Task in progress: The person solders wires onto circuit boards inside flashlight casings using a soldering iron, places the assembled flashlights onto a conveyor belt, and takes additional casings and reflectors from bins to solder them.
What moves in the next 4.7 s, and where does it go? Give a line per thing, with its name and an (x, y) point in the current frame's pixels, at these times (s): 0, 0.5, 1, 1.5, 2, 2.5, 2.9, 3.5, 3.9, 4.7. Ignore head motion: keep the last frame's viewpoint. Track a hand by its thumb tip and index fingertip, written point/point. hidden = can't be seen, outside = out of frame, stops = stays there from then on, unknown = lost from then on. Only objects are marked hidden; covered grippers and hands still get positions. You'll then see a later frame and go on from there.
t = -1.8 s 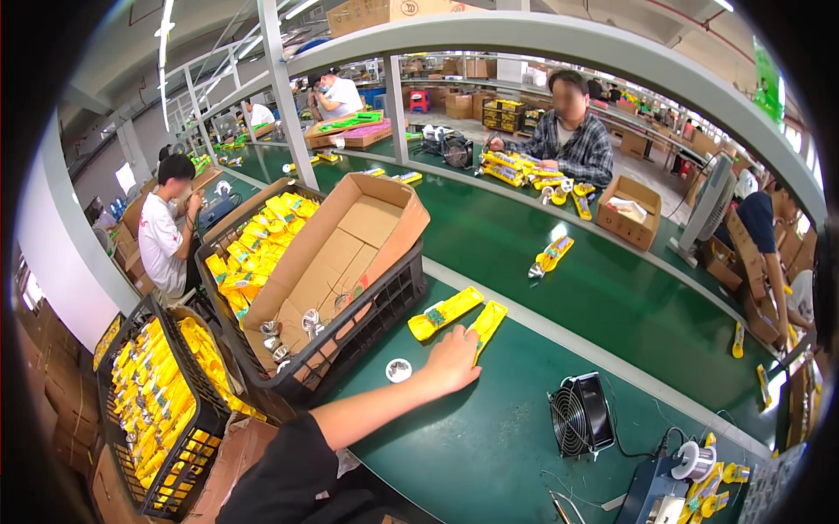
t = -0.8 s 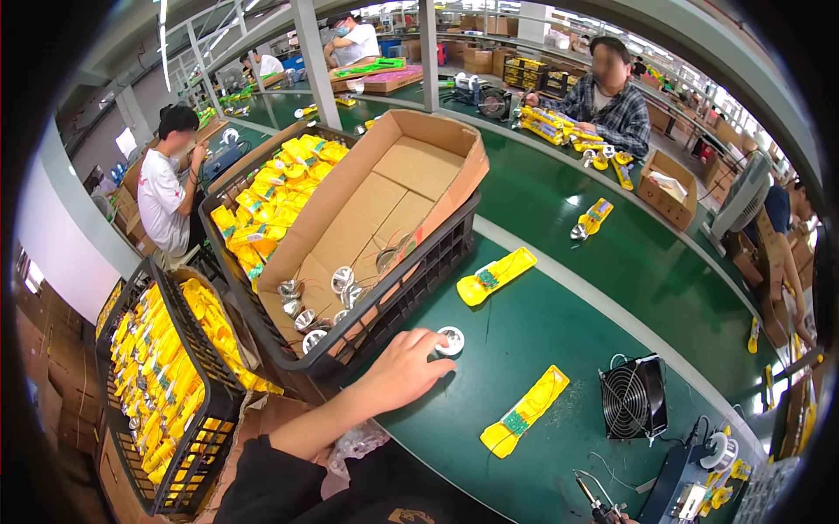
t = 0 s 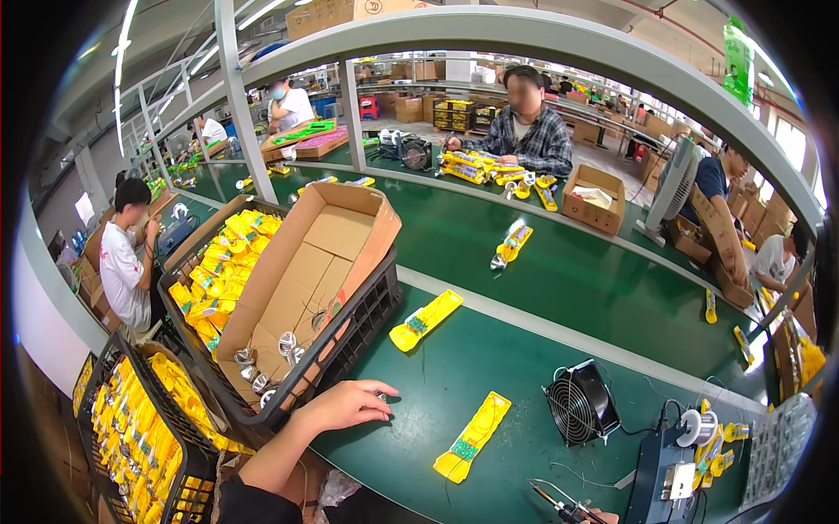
silver reflector with wires: (384, 398) (402, 430) (412, 474) (422, 469) (421, 468) (421, 466) (421, 466) (420, 468) hidden hidden
soldering iron: (570, 511) (594, 513) (591, 499) (567, 443) (536, 450) (528, 451) (529, 452) (557, 446) (585, 448) (546, 453)
left hand: (384, 418)/(389, 412) (425, 435)/(426, 429) (437, 473)/(432, 470) (447, 470)/(440, 471) (449, 471)/(441, 471) (449, 471)/(441, 471) (449, 470)/(441, 471) (447, 473)/(440, 471) (437, 486)/(443, 475) (450, 467)/(443, 466)
right hand: (586, 517)/(586, 514) (598, 506)/(604, 509) (600, 496)/(607, 501) (573, 439)/(589, 437) (539, 447)/(555, 443) (531, 446)/(547, 444) (531, 446)/(548, 446) (562, 444)/(573, 440) (581, 445)/(596, 443) (550, 448)/(566, 445)

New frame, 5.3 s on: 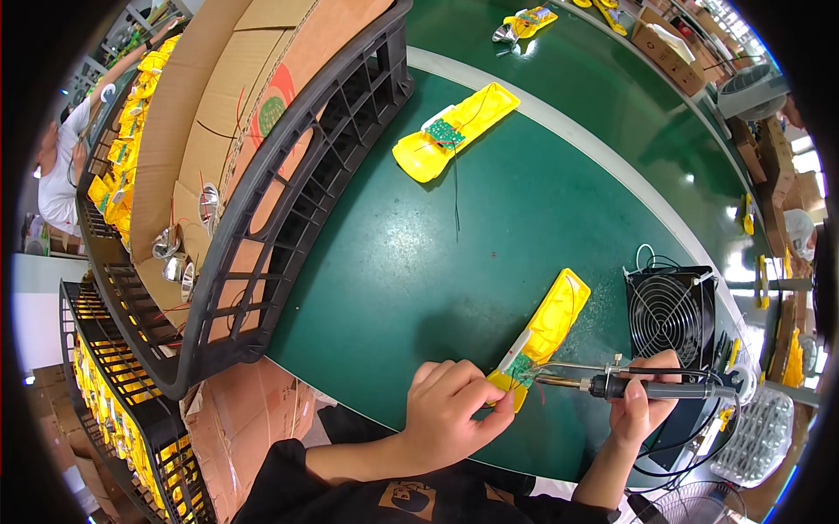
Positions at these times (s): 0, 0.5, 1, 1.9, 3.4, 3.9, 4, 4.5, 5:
yellow flashlight casing with circuit board: (455, 130) (455, 130) (455, 130) (455, 130) (455, 130) (455, 130) (455, 130) (455, 130) (474, 141)
soldering iron: (621, 388) (619, 388) (619, 390) (694, 423) hidden (660, 416) (657, 416) (668, 413) hidden
left hand: (501, 393)/(492, 401) (502, 392)/(494, 401) (504, 391)/(494, 400) (499, 411)/(494, 370) (87, 354)/(80, 341) (88, 342)/(74, 341) (88, 343)/(72, 343) (195, 377)/(158, 319) (471, 163)/(451, 130)
right hand: (634, 383)/(644, 374) (632, 382)/(642, 372) (630, 386)/(645, 377) (707, 431)/(707, 421) (686, 447)/(681, 435) (677, 413)/(676, 412) (674, 411)/(676, 412) (675, 419)/(683, 413) (675, 423)/(672, 413)

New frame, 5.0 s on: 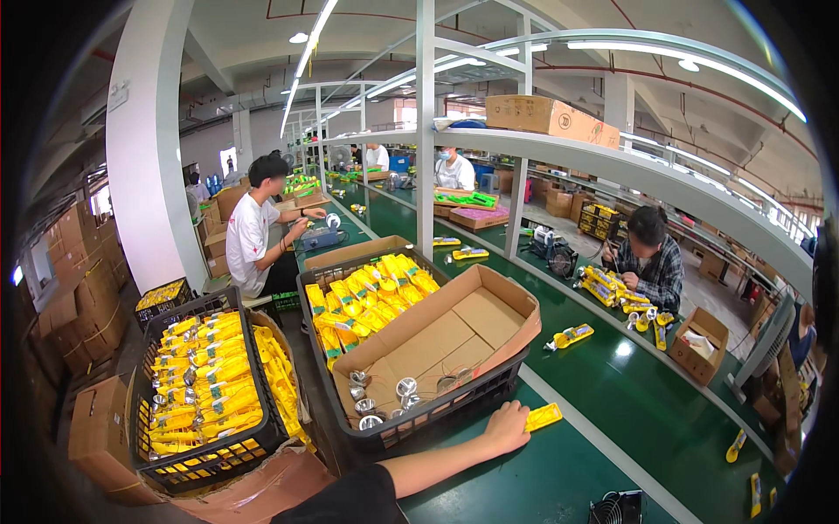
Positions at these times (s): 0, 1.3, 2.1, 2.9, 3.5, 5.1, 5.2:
yellow flashlight casing with circuit board: (531, 422) (503, 501) stops
silver reflector with wires: hidden (376, 391) (455, 449) (446, 475) (438, 497) hidden hidden
left hand: (525, 432)/(523, 413) (370, 408)/(377, 397) (461, 467)/(470, 443) (471, 459)/(473, 455) (459, 498)/(456, 500) (475, 521)/(470, 516) (475, 520)/(469, 515)

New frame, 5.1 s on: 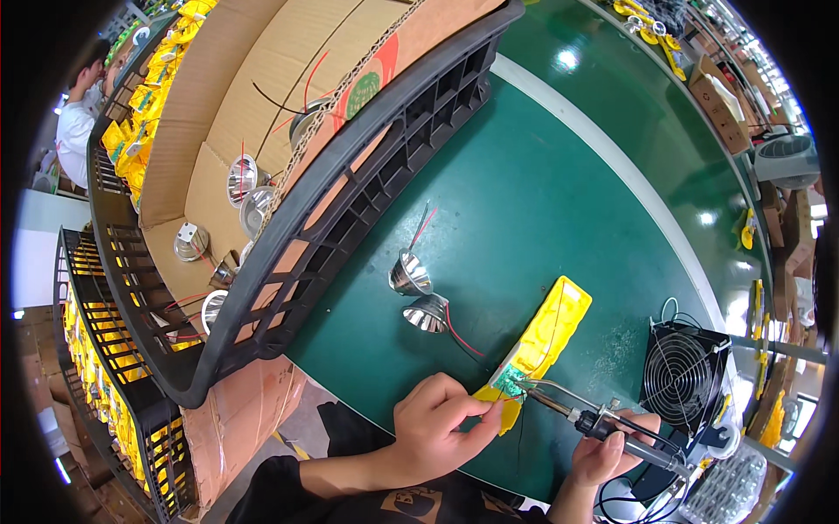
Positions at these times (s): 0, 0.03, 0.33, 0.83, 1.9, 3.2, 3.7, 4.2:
right hand: (622, 438)/(628, 427) (620, 438)/(627, 427) (613, 434)/(619, 426) (609, 435)/(616, 424) (614, 439)/(624, 428) (608, 441)/(619, 431) (605, 440)/(618, 432) (619, 444)/(628, 434)

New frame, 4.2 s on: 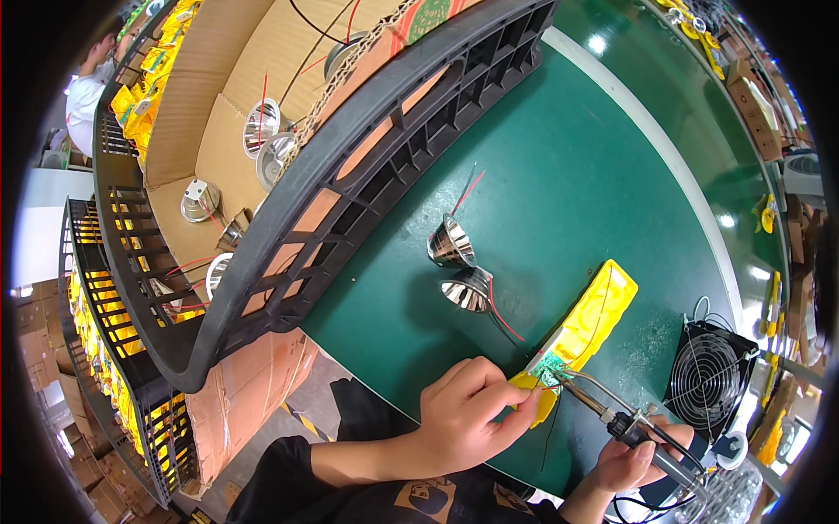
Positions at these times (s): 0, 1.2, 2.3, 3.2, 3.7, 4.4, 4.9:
yellow flashlight casing with circuit board: (575, 341) (575, 341) (554, 379) stops
soldering iron: (637, 435) (662, 457) (647, 476) (611, 462) (609, 460) (608, 463) (625, 465)
silver reflector with wires: hidden hidden (454, 362) (462, 393) stops
right hand: (652, 446)/(657, 435) (677, 470)/(675, 455) (657, 481)/(657, 478) (619, 471)/(626, 461) (617, 468)/(622, 459) (615, 474)/(624, 460) (636, 479)/(646, 463)

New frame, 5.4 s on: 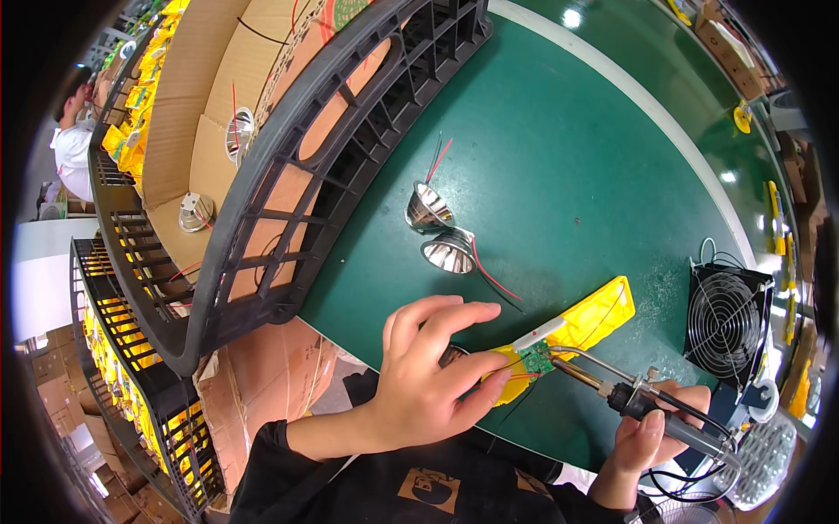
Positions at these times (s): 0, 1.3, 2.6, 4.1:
soldering iron: (642, 407) (644, 402) (655, 406) (683, 428)
right hand: (652, 412)/(663, 403) (653, 407)/(667, 393) (671, 411)/(678, 401) (699, 438)/(697, 436)

